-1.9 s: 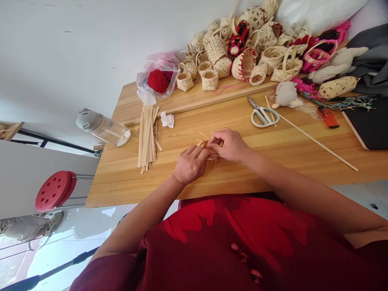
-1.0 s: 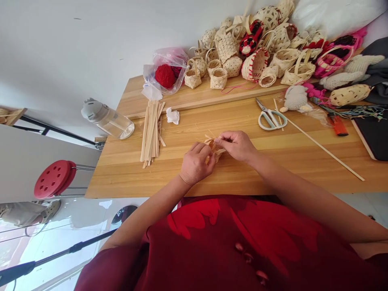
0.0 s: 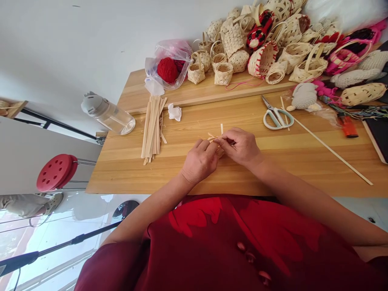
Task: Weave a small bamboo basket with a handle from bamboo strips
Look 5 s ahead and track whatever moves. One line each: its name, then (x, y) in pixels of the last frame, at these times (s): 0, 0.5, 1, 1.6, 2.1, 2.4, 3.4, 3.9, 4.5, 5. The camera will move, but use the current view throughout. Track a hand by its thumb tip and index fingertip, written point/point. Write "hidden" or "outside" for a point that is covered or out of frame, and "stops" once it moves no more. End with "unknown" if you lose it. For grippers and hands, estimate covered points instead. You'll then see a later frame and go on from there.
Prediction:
left hand: (212, 150)/(216, 153) (216, 150)/(217, 152) (210, 150)/(216, 154) (211, 153)/(219, 155) (212, 154)/(217, 155) (212, 154)/(215, 154) (214, 154)/(216, 151) (211, 156)/(213, 160) (210, 155)/(215, 159) (214, 158)/(214, 160)
right hand: (217, 139)/(222, 146) (215, 137)/(220, 143) (216, 138)/(218, 142) (219, 140)/(218, 142) (218, 142)/(218, 137) (217, 143)/(220, 141) (223, 147)/(225, 150) (229, 153)/(226, 157) (230, 158)/(226, 162) (225, 156)/(222, 158)

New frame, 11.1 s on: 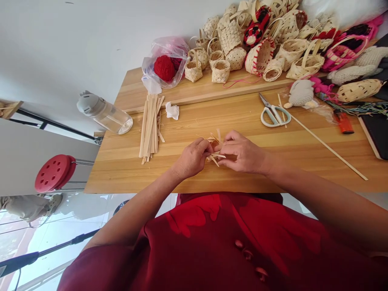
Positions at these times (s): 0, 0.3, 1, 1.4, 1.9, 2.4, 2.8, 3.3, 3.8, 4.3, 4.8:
left hand: (206, 152)/(210, 154) (205, 152)/(210, 156) (213, 155)/(209, 157) (212, 152)/(208, 154) (209, 151)/(207, 153) (212, 151)/(209, 155) (211, 153)/(208, 156) (212, 154)/(212, 157) (206, 160)/(212, 157) (207, 159)/(210, 156) (207, 157)/(207, 152)
right hand: (219, 162)/(222, 161) (219, 159)/(219, 160) (222, 155)/(221, 158) (219, 159)/(215, 151) (224, 147)/(218, 143) (220, 146)/(217, 146) (217, 145)/(216, 146) (225, 149)/(219, 153) (218, 146)/(218, 150) stops

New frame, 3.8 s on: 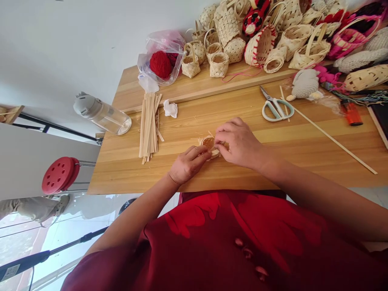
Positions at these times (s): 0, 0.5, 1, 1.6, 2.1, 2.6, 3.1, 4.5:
left hand: (206, 158)/(212, 155) (207, 157)/(210, 154) (206, 155)/(207, 150) (207, 155)/(209, 151) (207, 154)/(207, 151) (207, 155)/(209, 151) (207, 153)/(211, 150) (209, 149)/(209, 150)

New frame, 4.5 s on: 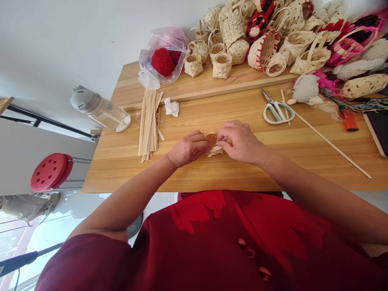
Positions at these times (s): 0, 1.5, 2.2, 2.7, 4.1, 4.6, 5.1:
small partly woven bamboo basket: (213, 145) (220, 151) (221, 150) stops
left hand: (212, 150)/(210, 151) (217, 155)/(215, 158) (215, 158)/(221, 156) (216, 159)/(220, 159) (223, 157)/(221, 155) (219, 154)/(214, 156) (216, 150)/(213, 152)
right hand: (219, 142)/(220, 144) (228, 155)/(226, 159) (227, 151)/(228, 154) (227, 151)/(228, 153) (224, 152)/(226, 155) (228, 150)/(220, 154) (230, 149)/(226, 154)

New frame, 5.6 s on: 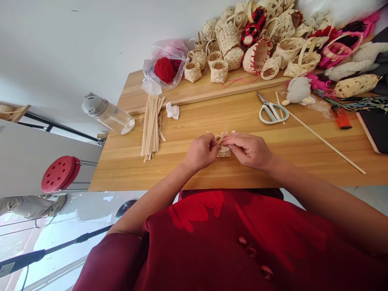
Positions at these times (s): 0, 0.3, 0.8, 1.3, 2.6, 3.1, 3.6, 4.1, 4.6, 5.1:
small partly woven bamboo basket: (222, 146) (224, 145) (221, 145) (220, 145) (222, 149) (221, 150) (222, 151) (224, 151) (223, 151) (225, 155)
left hand: (217, 147)/(214, 149) (219, 144)/(218, 144) (215, 147)/(216, 152) (212, 149)/(220, 152) (216, 153)/(216, 154) (212, 154)/(216, 158) (214, 156)/(219, 158) (214, 156)/(219, 159) (215, 156)/(219, 158) (217, 161)/(223, 164)
right hand: (231, 146)/(220, 146) (234, 147)/(219, 142) (229, 150)/(216, 150) (228, 148)/(220, 149) (226, 145)/(225, 147) (225, 152)/(225, 155) (226, 152)/(223, 150) (235, 158)/(225, 154) (231, 152)/(223, 155) (227, 154)/(227, 155)

